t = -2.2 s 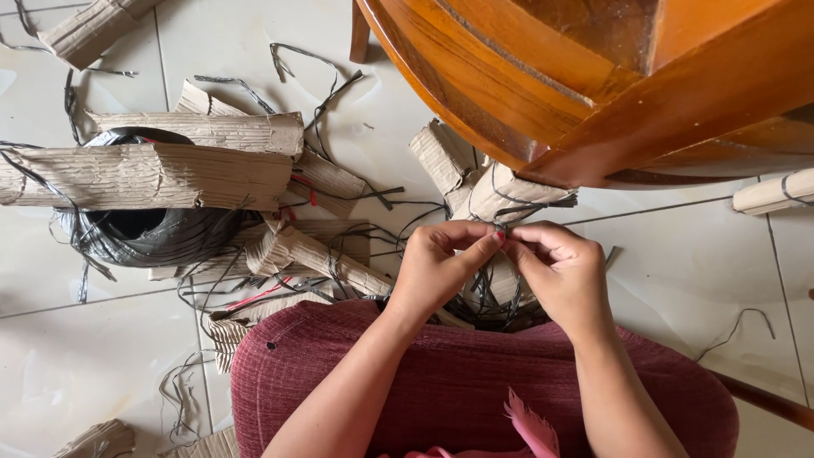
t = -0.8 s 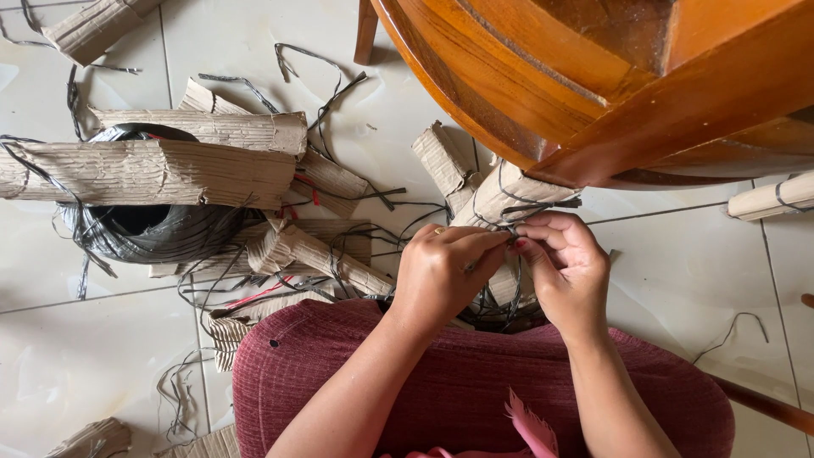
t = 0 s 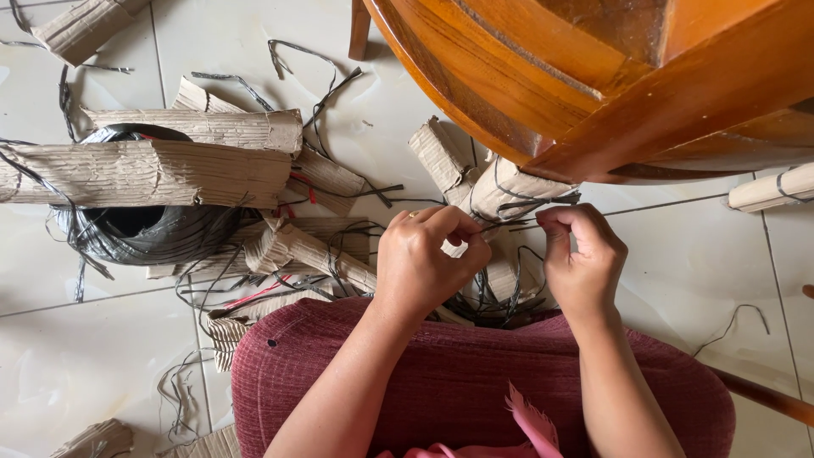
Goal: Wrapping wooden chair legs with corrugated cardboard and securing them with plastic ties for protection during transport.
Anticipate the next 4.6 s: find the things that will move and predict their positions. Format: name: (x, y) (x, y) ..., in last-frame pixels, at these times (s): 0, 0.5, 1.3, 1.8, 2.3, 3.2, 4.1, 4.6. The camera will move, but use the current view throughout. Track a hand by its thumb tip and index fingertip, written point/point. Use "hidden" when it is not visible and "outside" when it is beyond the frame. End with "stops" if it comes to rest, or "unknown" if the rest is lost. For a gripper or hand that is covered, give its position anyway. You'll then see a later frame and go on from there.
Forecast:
black plastic tie strip: (506, 225) (501, 209) stops
black plastic tie strip: hidden hidden hidden (563, 239) (504, 223) (461, 232) (466, 224) (478, 229)
left hand: (471, 235)/(472, 235) (444, 260)/(425, 266) (516, 403)/(497, 399) (409, 245)/(411, 245) (462, 177)/(468, 185) (443, 228)/(451, 230) (455, 239)/(461, 245) (482, 248)/(481, 258)
right hand: (550, 207)/(541, 219) (552, 260)/(553, 248) (431, 281)/(447, 297) (581, 246)/(585, 262) (508, 221)/(510, 223) (458, 238)/(470, 237) (475, 220)/(493, 220) (497, 219)/(498, 218)

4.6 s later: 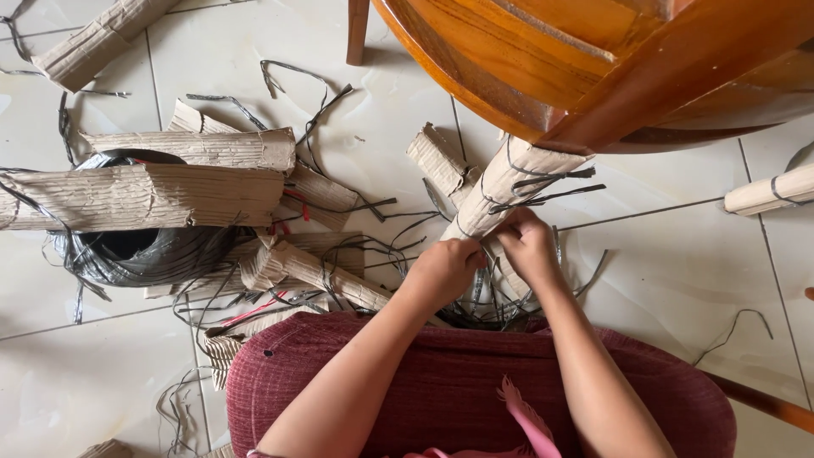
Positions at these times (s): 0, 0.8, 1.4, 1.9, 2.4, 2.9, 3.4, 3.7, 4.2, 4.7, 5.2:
left hand: (477, 255)/(476, 265) (488, 241)/(484, 245) (475, 250)/(473, 255) (480, 263)/(480, 263) (486, 264)/(484, 265) (488, 268)/(487, 268) (480, 251)/(476, 248) (474, 243)/(475, 251) (478, 248)/(479, 255) (456, 237)/(467, 245) (458, 234)/(467, 252)
right hand: (491, 226)/(492, 225) (478, 260)/(489, 267) (474, 242)/(483, 244) (477, 239)/(477, 247) (502, 240)/(491, 248) (499, 245)/(489, 247) (491, 246)/(490, 250) (502, 243)/(500, 245) (515, 245)/(512, 245) (495, 248)/(491, 253) (499, 225)/(491, 232)

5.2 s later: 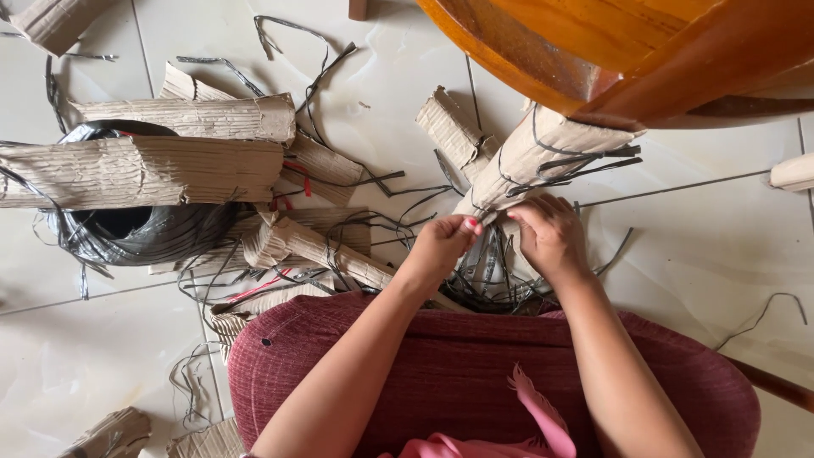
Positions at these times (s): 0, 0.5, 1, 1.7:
left hand: (472, 215)/(481, 235) (487, 240)/(490, 238) (486, 242)/(494, 233) (495, 226)/(501, 232)
right hand: (517, 205)/(509, 213) (506, 228)/(504, 232) (521, 223)/(516, 222) (511, 255)/(500, 252)

